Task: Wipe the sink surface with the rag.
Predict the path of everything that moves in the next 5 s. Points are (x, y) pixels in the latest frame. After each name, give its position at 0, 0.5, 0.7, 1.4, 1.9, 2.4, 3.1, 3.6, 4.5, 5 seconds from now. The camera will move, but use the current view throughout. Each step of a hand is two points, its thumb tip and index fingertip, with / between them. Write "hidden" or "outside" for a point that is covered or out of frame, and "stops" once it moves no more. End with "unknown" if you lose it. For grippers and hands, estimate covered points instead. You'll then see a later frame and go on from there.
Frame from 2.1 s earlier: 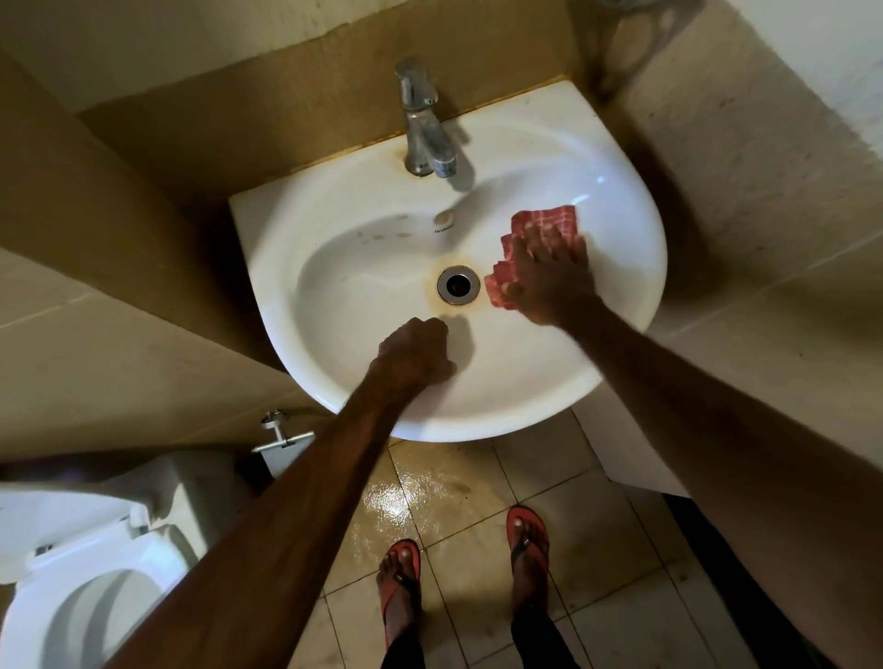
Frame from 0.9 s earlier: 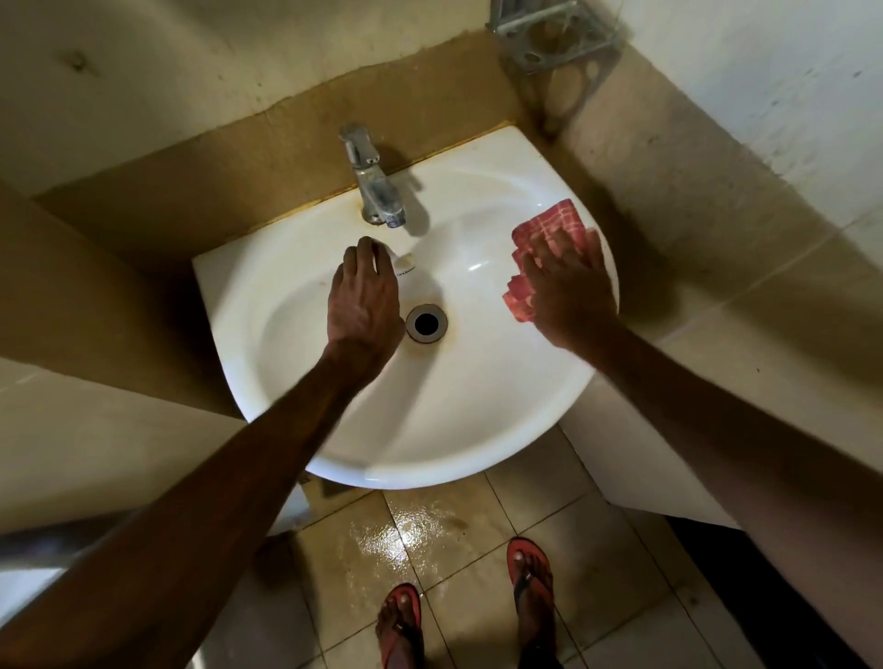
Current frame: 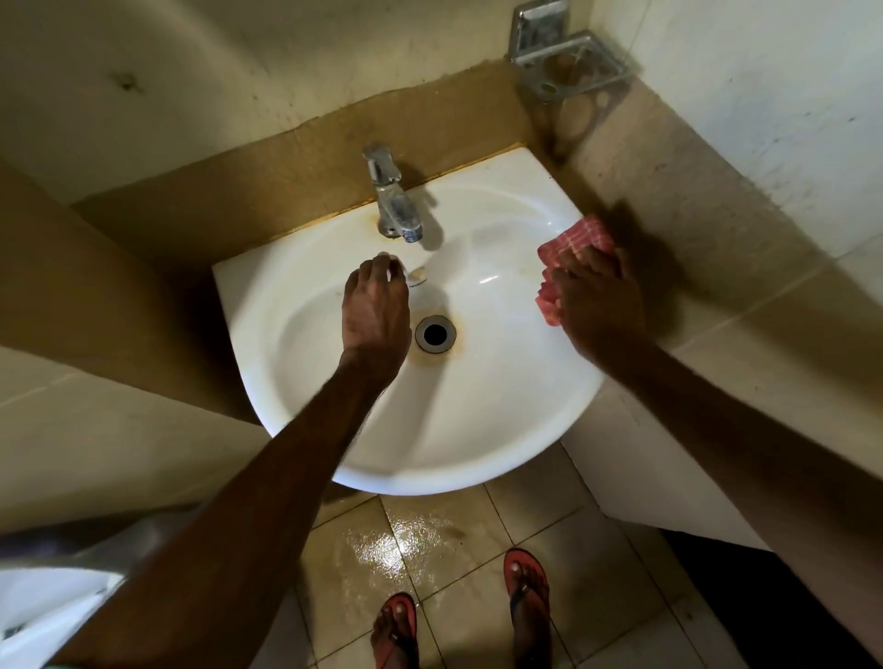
red checked rag: (573, 258) (579, 260) (554, 226) (531, 209) (534, 208) (445, 210) (436, 211) (523, 183) (445, 233) (455, 276)
left hand: (385, 316)/(390, 267) (429, 322)/(397, 254) (432, 319)/(399, 251) (440, 311)/(402, 250) (432, 317)/(399, 255) (423, 315)/(401, 247) (410, 319)/(401, 249) (404, 311)/(399, 243) (343, 302)/(356, 250) (337, 302)/(345, 259)
right hand: (561, 302)/(561, 277) (552, 297)/(571, 245) (540, 255)/(553, 200) (535, 230)/(537, 181) (543, 222)/(537, 184) (437, 225)/(428, 202) (417, 231)/(419, 199) (529, 183)/(540, 163) (447, 257)/(436, 218) (451, 281)/(455, 266)

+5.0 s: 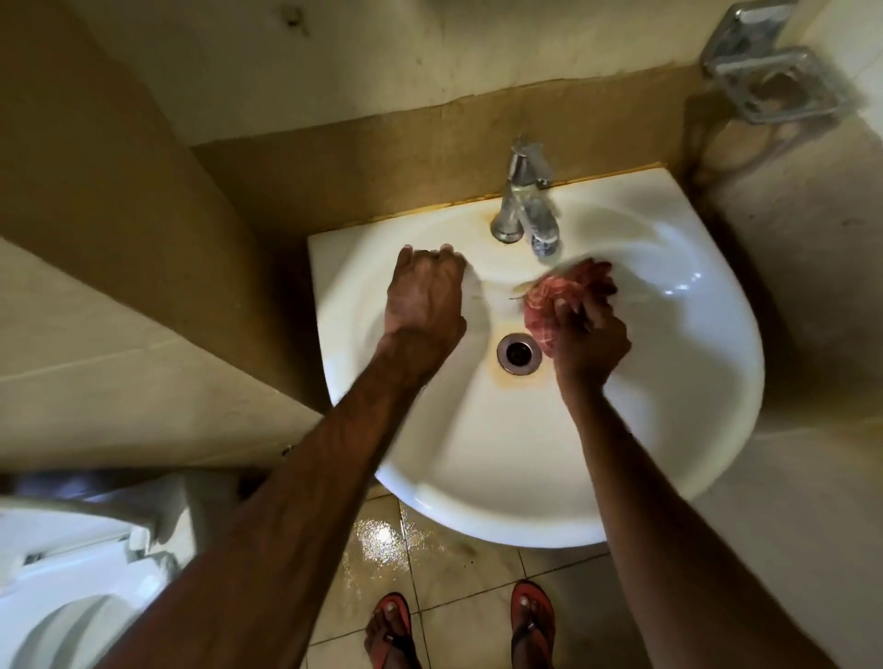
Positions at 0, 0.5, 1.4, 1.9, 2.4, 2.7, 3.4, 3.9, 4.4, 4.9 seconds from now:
red checked rag: (563, 297) (531, 322) (436, 402) (588, 311) (429, 394) (506, 371) (422, 438) (563, 411) (621, 403) (444, 457)
left hand: (437, 303)/(452, 257) (445, 312)/(455, 268) (437, 307)/(453, 261) (440, 308)/(452, 258) (444, 323)/(455, 262) (449, 344)/(459, 257) (441, 350)/(458, 282) (453, 344)/(459, 318) (451, 350)/(461, 311) (445, 324)/(459, 282)
right hand: (560, 302)/(565, 286) (537, 327)/(526, 312) (453, 415)/(418, 388) (590, 326)/(573, 309) (412, 402)/(407, 387) (505, 407)/(491, 381) (421, 431)/(424, 411) (556, 427)/(541, 421) (611, 421)/(603, 398) (417, 427)/(411, 429)

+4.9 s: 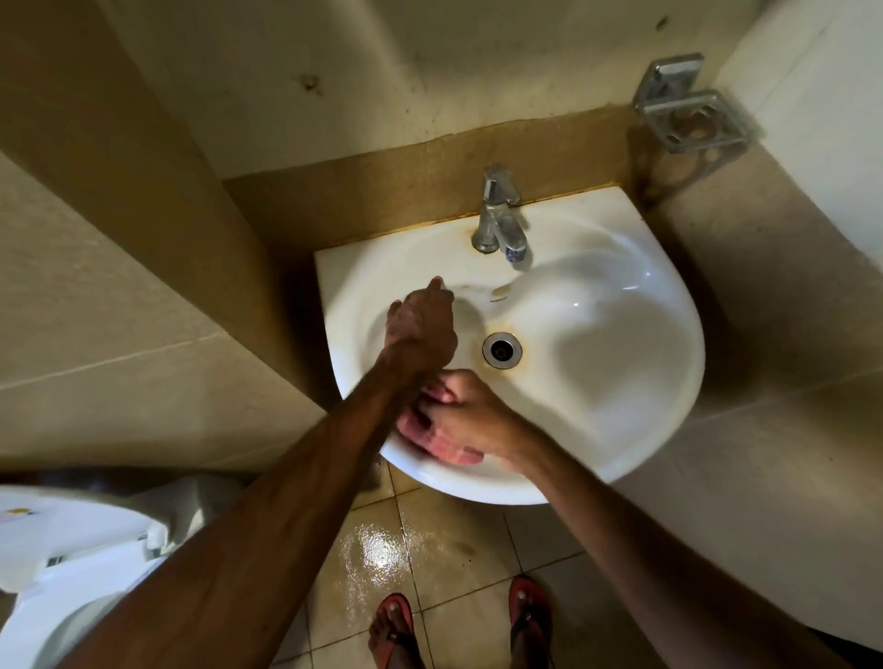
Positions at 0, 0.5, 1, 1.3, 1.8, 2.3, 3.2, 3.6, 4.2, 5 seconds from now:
red checked rag: (436, 432) (596, 226) (532, 234) (535, 234) (463, 255) (450, 248) (535, 233) (534, 237) (560, 213) (476, 227)
left hand: (434, 322)/(445, 287) (426, 319)/(434, 266) (427, 308)/(431, 262) (428, 308)/(433, 259) (409, 296)/(430, 266) (400, 302)/(413, 271) (433, 294)/(438, 239) (475, 261)/(477, 246) (454, 269)/(454, 239) (406, 287)/(418, 254)
right hand: (412, 407)/(407, 409) (579, 238)/(580, 232) (512, 242)/(503, 226) (518, 247)/(515, 235) (452, 278)/(451, 241) (442, 263)/(447, 233) (517, 203)/(503, 216) (518, 240)/(498, 222) (562, 221)/(557, 180) (450, 248)/(457, 224)

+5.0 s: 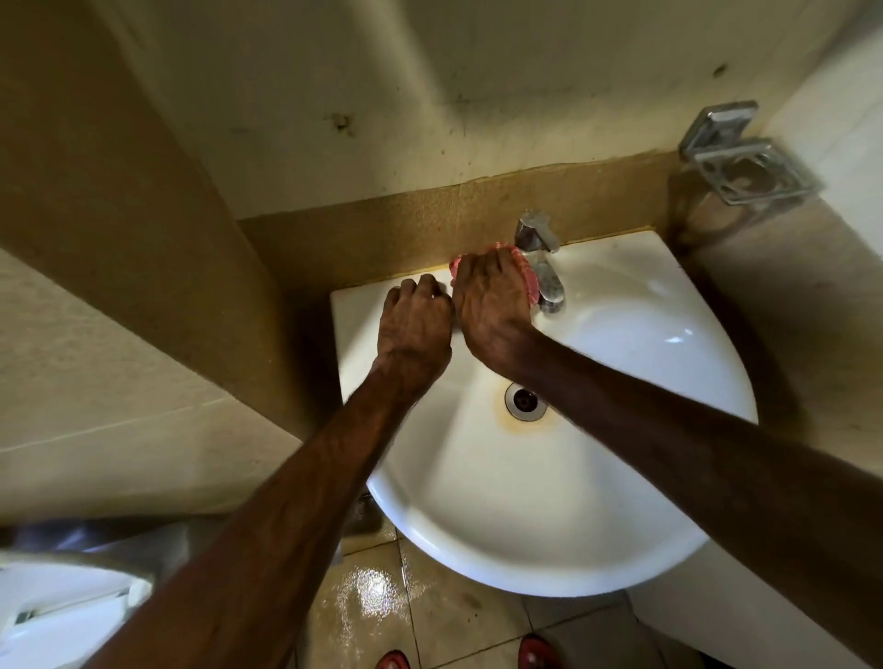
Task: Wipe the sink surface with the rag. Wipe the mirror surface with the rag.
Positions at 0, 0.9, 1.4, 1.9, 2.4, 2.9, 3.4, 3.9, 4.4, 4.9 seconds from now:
red checked rag: (505, 272) (520, 284) (543, 401) hidden hidden hidden hidden hidden hidden hidden
left hand: (429, 334)/(441, 298) (424, 338)/(439, 305) (462, 394)/(444, 348) unknown
right hand: (476, 293)/(485, 267) (473, 310)/(479, 294) (536, 390)/(540, 373) unknown

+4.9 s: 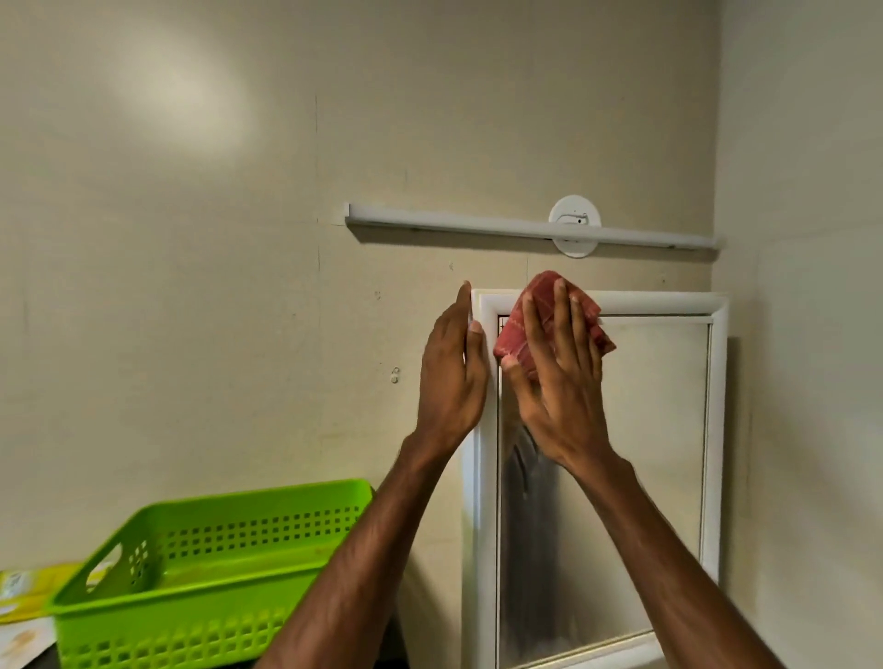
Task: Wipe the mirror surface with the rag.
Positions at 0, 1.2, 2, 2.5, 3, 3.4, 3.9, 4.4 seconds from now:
red checked rag: (552, 321) (589, 322) (544, 325) (519, 330) (602, 326) (588, 323) (679, 323) (711, 330)
left hand: (473, 322)/(463, 285) (460, 329)/(464, 285) (492, 323)/(473, 289) (465, 316)/(462, 286) (486, 344)/(465, 280) (544, 322)/(529, 285) (520, 331)/(536, 282) (518, 335)/(540, 279)
right hand: (505, 358)/(536, 298) (557, 328)/(597, 279) (494, 358)/(520, 296) (482, 347)/(497, 296) (598, 313)/(628, 283) (568, 333)/(591, 288) (679, 312)/(700, 283) (719, 322)/(740, 290)

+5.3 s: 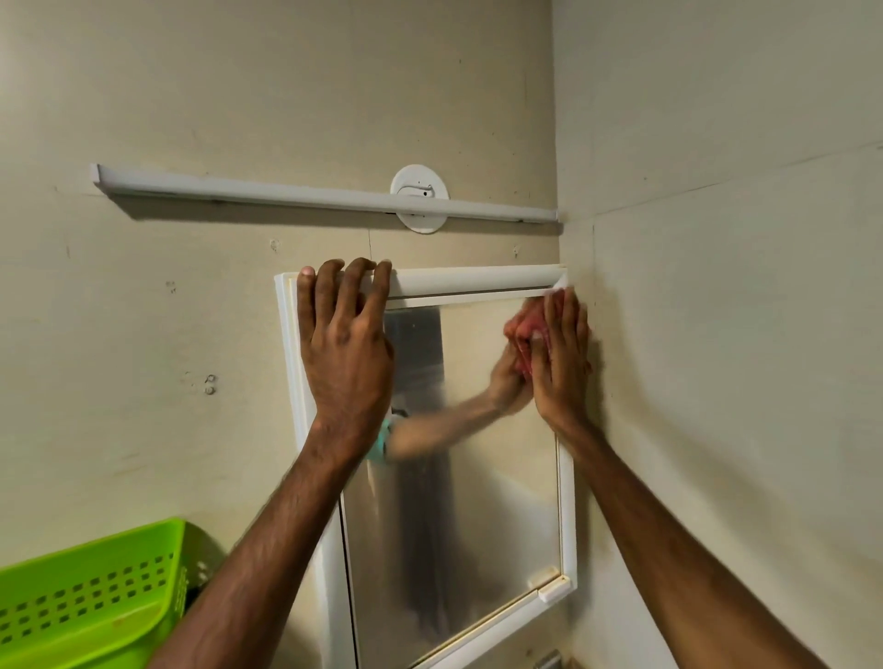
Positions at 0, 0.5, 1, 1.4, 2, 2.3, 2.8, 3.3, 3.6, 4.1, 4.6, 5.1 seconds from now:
red checked rag: (544, 335) (537, 378) (426, 395) (510, 367) (517, 363) (380, 428) (369, 410) (369, 471) (384, 524) (532, 445) (451, 476) (558, 408)
left hand: (354, 318)/(371, 259) (346, 312)/(359, 259) (332, 317)/(334, 262) (330, 317)/(334, 262) (333, 319)/(338, 262) (323, 329)/(334, 266) (317, 320)/(325, 279) (337, 367)/(323, 308) (339, 400)/(332, 343) (346, 404)/(348, 351) (381, 400)/(387, 349) (374, 410)/(387, 355)
right hand: (542, 331)/(557, 296) (528, 382)/(546, 343) (396, 425)/(399, 371) (503, 367)/(525, 332) (510, 361)/(533, 326) (338, 462)/(343, 403) (317, 446)/(332, 380) (318, 499)/(331, 439) (346, 560)/(348, 499) (528, 446)/(545, 409) (417, 507)/(427, 450) (556, 404)/(576, 373)

